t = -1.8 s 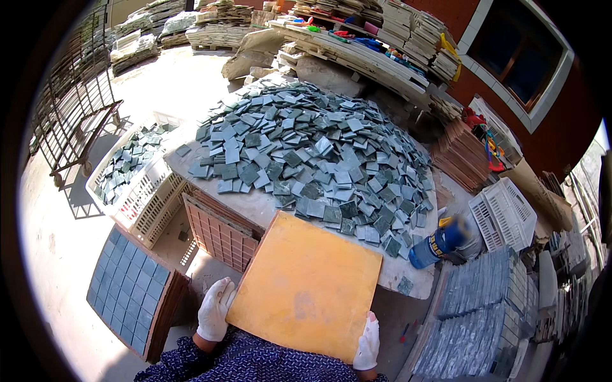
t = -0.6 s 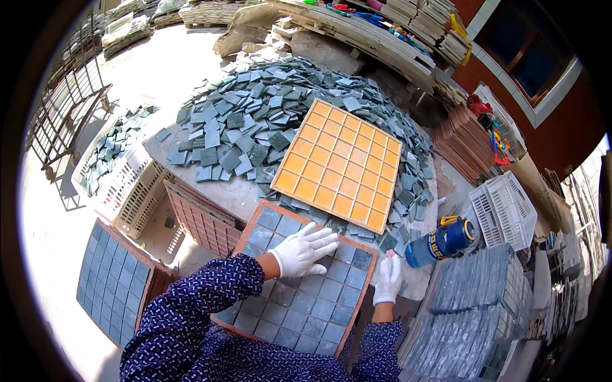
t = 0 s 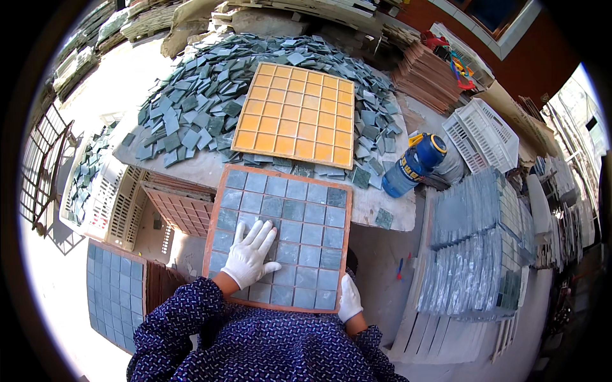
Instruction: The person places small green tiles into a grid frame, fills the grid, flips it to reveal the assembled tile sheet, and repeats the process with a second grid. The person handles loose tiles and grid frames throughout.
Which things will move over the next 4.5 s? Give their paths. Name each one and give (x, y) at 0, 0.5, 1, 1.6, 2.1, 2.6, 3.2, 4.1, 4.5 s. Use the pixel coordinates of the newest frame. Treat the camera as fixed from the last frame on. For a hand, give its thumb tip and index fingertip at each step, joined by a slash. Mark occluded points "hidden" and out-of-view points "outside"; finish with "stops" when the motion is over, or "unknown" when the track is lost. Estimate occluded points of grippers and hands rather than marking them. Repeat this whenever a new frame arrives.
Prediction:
brown grid frame filled with tiles: (280, 239) (276, 240) (276, 241) (274, 241) (278, 240) (275, 240) (281, 239) (118, 307) (118, 300)
left hand: (280, 265)/(273, 229) (306, 265)/(307, 233) (350, 266)/(358, 239) (340, 259)/(344, 226) (289, 309)/(297, 277) (286, 313)/(301, 292) (214, 231)/(232, 238) (126, 358)/(128, 346) (122, 350)/(126, 339)
right hand: (346, 277)/(334, 272) (352, 276)/(329, 271) (351, 277)/(329, 272) (342, 278)/(324, 276) (333, 295)/(326, 273) (339, 286)/(330, 282) (349, 276)/(348, 281) (188, 274)/(187, 268) (223, 263)/(218, 265)

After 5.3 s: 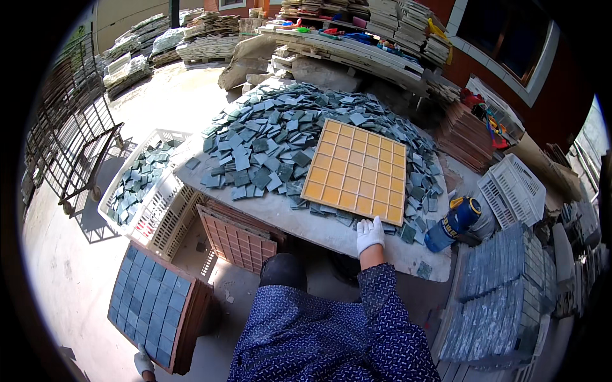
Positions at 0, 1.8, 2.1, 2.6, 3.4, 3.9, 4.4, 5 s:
yellow grid frame: (357, 171) (347, 249) stops
left hand: (138, 342)/(144, 357) (305, 209)/(303, 188) (341, 181)/(333, 164) (351, 186)/(354, 180) (355, 164)/(347, 149) (359, 180)/(364, 175) (346, 179)/(344, 166) (336, 172)/(337, 174)
right hand: (380, 217)/(370, 215) (389, 209)/(411, 193) (399, 198)/(416, 192) (365, 193)/(371, 183) (369, 181)/(380, 172) (357, 188)/(371, 177) (368, 193)/(380, 181) (365, 191)/(369, 184)

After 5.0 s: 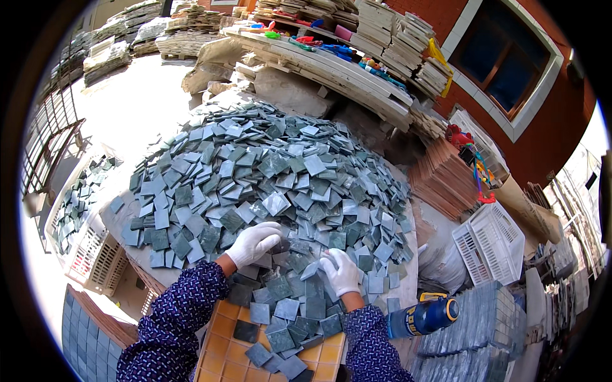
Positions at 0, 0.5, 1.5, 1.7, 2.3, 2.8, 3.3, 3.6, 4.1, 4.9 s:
dark green tile with white mark: hidden hidden hidden hidden hidden (238, 360) (241, 366) outside outside outside
small green tile: hidden hidden hidden hidden hidden (219, 361) (217, 358) (214, 360) outside (248, 314)
left hand: (279, 242)/(281, 240) (291, 264)/(288, 254) (274, 376)/(274, 344) (293, 331)/(293, 299) outside/(248, 361) (220, 372)/(211, 348) (223, 372)/(215, 347) (216, 370)/(211, 350) outside/(201, 375) (255, 332)/(247, 300)
right hand: (315, 264)/(323, 251) (286, 278)/(301, 248) (295, 361)/(309, 341) (295, 315)/(303, 295) outside/(293, 370) (263, 373)/(263, 351) (247, 371)/(246, 351) outside/(301, 380) outside outside/(317, 380)

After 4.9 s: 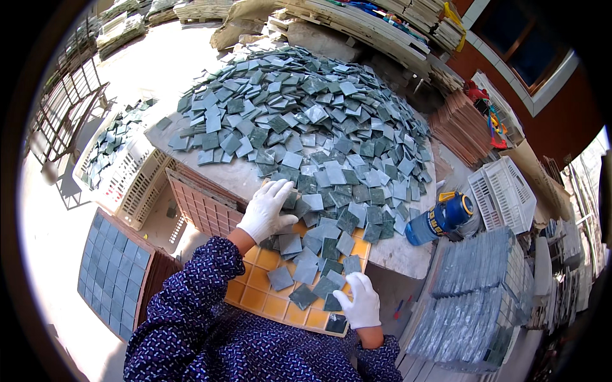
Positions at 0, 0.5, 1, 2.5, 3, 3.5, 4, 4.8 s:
small green tile: hidden hidden hidden (238, 276) (236, 294) (239, 293) (238, 292) hidden
left hand: (293, 221)/(290, 185) (290, 248)/(299, 226) (290, 250)/(298, 230) (235, 251)/(237, 234) (237, 310)/(238, 281) (237, 303)/(249, 277) (240, 303)/(244, 278) (276, 272)/(277, 249)
right hand: (335, 292)/(346, 276) (317, 206)/(313, 191) (372, 178)/(375, 168) (256, 287)/(255, 272) (292, 294)/(293, 276) (286, 274)/(287, 265) (297, 270)/(297, 257) (302, 307)/(309, 283)

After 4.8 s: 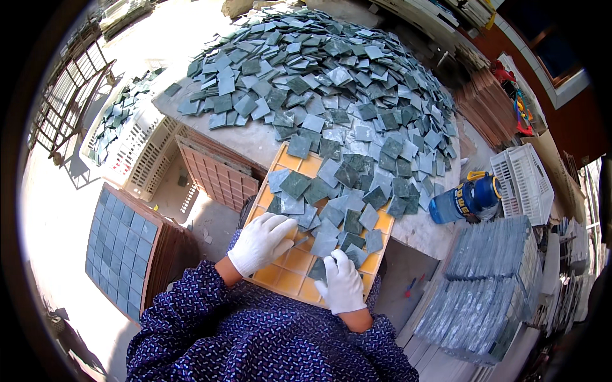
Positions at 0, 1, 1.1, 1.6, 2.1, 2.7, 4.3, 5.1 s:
small green tile: (319, 270) (289, 282) (288, 280) hidden hidden hidden hidden (285, 279)
small green tile: (351, 281) (351, 281) (351, 281) (350, 281) (331, 296) stops
left hand: (293, 246)/(296, 220) (258, 285)/(266, 261) (261, 285)/(269, 262) (329, 283)/(347, 263) (303, 297)/(318, 275) (302, 301)/(312, 284) (332, 279)/(343, 257) (130, 126)/(135, 122)
right hand: (318, 283)/(327, 257) (289, 294)/(295, 273) (287, 292)/(293, 272) (346, 291)/(359, 271) (327, 306)/(337, 288) (346, 274)/(358, 254) (365, 278)/(368, 273) (361, 249)/(380, 232)

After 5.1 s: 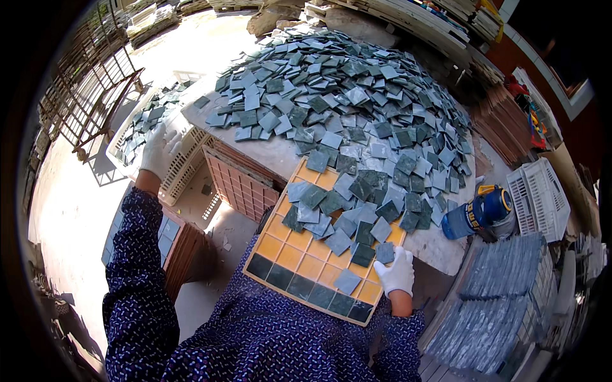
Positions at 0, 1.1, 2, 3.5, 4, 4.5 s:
left hand: (168, 129)/(172, 126) (340, 296)/(354, 278) (332, 269)/(339, 258) (323, 279)/(327, 269) (254, 188)/(254, 179) (323, 289)/(334, 272)
right hand: (377, 263)/(396, 249) (376, 289)/(382, 282) (353, 292)/(362, 283) (350, 294)/(355, 278) (368, 255)/(376, 241) (346, 288)/(360, 265)

